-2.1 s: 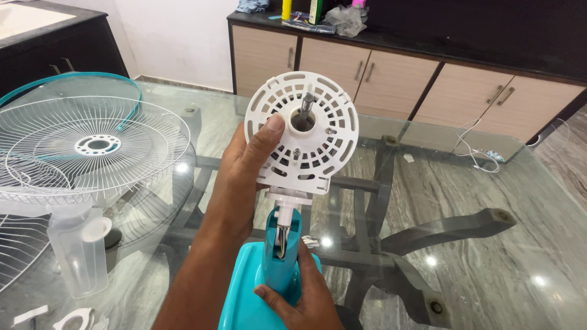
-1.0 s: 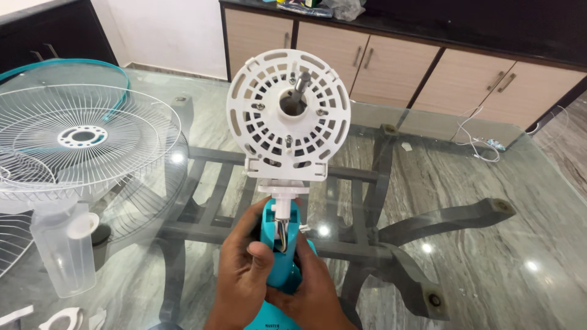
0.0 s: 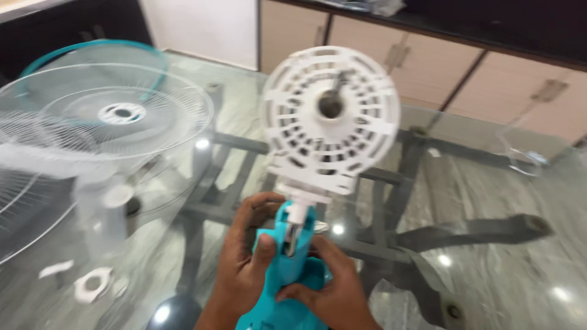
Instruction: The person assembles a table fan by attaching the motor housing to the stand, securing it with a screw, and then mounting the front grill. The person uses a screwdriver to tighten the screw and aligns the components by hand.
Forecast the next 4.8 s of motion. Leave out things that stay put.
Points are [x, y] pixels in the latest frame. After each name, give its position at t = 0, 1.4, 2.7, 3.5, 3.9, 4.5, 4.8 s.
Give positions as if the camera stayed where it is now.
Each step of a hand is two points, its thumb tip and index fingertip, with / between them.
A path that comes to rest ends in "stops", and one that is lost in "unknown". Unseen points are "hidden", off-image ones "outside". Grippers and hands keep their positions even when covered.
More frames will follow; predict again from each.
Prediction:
teal fan stand with white motor: [295, 223] [252, 222] [232, 208] [218, 204] stops
white knob screw: [56, 269] [298, 309] hidden [273, 246] [242, 243] [240, 246] [213, 264]
left hand: [269, 237]/[270, 198] [292, 306]/[256, 288] [218, 172]/[249, 170] [180, 156]/[232, 150] [178, 161]/[229, 160] [178, 158]/[232, 168] [179, 161]/[236, 173]
right hand: [274, 295]/[295, 236] [298, 319]/[301, 295] [311, 254]/[297, 247] [273, 241]/[268, 228] [254, 228]/[239, 216] [261, 225]/[238, 214] [236, 244]/[217, 228]

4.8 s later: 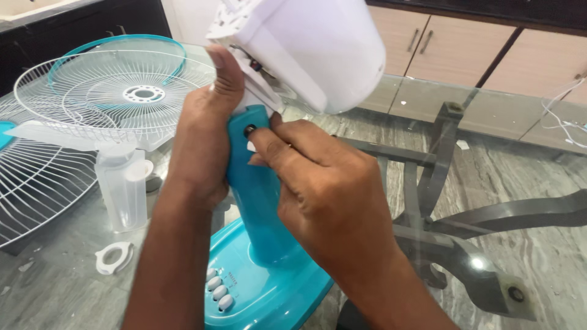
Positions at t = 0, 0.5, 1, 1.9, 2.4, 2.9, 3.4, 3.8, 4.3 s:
teal fan stand with white motor: [249, 138] [245, 138] [232, 140] [240, 144] [239, 143] [239, 147] [244, 145] [249, 148] [256, 160]
white knob screw: [252, 146] [260, 154] [245, 131] [253, 155] [256, 145] [256, 157] [275, 155] [263, 161] [282, 177]
left hand: [214, 52]/[267, 101] [215, 60]/[240, 130] [197, 57]/[244, 123] [211, 62]/[265, 131] [209, 68]/[264, 125] [211, 71]/[268, 127] [213, 67]/[265, 130] [224, 75]/[261, 134] [260, 79]/[295, 121]
right hand: [271, 156]/[252, 130] [251, 123]/[269, 160] [259, 150]/[262, 139] [248, 181]/[250, 119] [253, 159]/[263, 141] [247, 168]/[269, 141] [255, 170]/[291, 154] [274, 160]/[269, 135] [274, 180]/[287, 167]

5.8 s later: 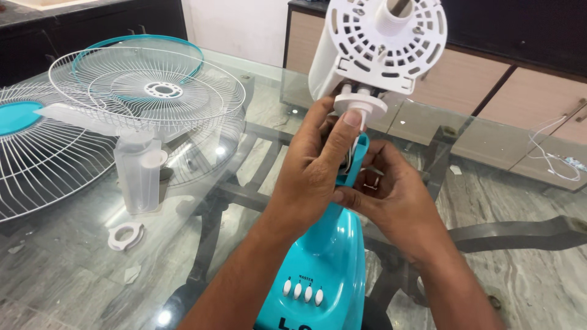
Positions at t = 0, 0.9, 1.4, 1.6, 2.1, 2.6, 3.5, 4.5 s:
white plastic ring nut: [126, 235] [126, 235] [134, 244] [191, 221] [310, 261] [282, 269] [247, 279] [255, 266]
translucent fan blade: [136, 139] [136, 139] [136, 139] [136, 139] [136, 139] [136, 139] [173, 151] [166, 112]
small white round cap: [154, 159] [154, 159] [154, 159] [154, 159] [154, 159] [154, 159] [153, 178] [138, 171]
left hand: [349, 116]/[358, 106] [206, 189]/[202, 181] [154, 242]/[139, 228] [208, 224]/[190, 204] [278, 229]/[260, 187] [135, 163]/[127, 173] [167, 189]/[166, 178] [160, 175]/[135, 165]
right hand: [336, 194]/[349, 162] [399, 234]/[392, 193] [374, 258]/[370, 223] [362, 269]/[353, 237] [331, 273]/[316, 262] [295, 280]/[288, 279] [246, 280]/[252, 272] [269, 262]/[266, 245]

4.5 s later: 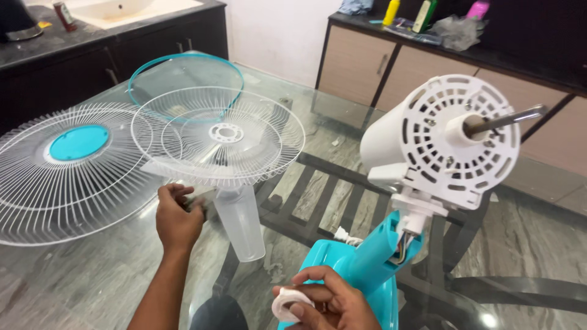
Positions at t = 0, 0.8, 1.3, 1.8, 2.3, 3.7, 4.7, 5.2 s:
white plastic ring nut: [292, 305] [523, 115] [479, 122] [476, 118] [468, 108] [467, 134] [580, 137] [558, 141]
white wire rear grill: [226, 133] [226, 133] [226, 133] [226, 133] [226, 133] [226, 133] outside outside
small white round cap: [188, 199] [200, 196] hidden hidden hidden hidden hidden hidden
left hand: [204, 198]/[183, 187] [207, 196]/[196, 191] [222, 197]/[196, 186] [223, 193]/[193, 184] [211, 195]/[208, 182] [196, 197]/[194, 199] [119, 127]/[124, 111] [351, 6]/outside
right hand: [305, 302]/[302, 282] [467, 151]/[520, 126] [452, 150]/[544, 92] [457, 139]/[555, 66] [437, 124]/[455, 84] [438, 158]/[471, 110] [531, 128]/[502, 104] [499, 136]/[505, 91]

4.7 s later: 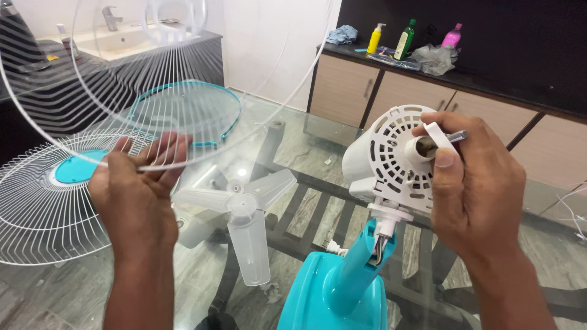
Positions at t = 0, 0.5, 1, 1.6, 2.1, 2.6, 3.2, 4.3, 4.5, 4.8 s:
teal fan stand with white motor: [379, 240] [379, 240] [379, 240] [379, 240] [379, 240] [379, 240] [374, 238] [356, 260] [354, 261] [362, 266]
white plastic ring nut: [442, 144] [438, 144] [438, 151] [459, 159] [471, 157] [462, 242] hidden [364, 238] [361, 241] [367, 250]
white wire rear grill: [172, 18] [452, 5] [526, 23] [522, 48] [515, 42] [502, 49] [468, 35] [190, 130] [195, 137] [204, 140]
left hand: [126, 146]/[129, 133] [318, 48]/[335, 35] [363, 62]/[396, 78] [364, 70]/[393, 88] [359, 69]/[391, 80] [356, 63]/[391, 79] [319, 57]/[356, 70] [208, 236]/[205, 225] [210, 243]/[205, 231] [221, 252]/[208, 239]
right hand: [444, 141]/[430, 124] [431, 148]/[435, 113] [405, 159]/[455, 125] [485, 161]/[467, 161] [504, 157]/[469, 145] [467, 253]/[458, 237] [339, 253]/[379, 229] [390, 293]/[350, 249] [387, 294]/[353, 260] [402, 303]/[371, 274]

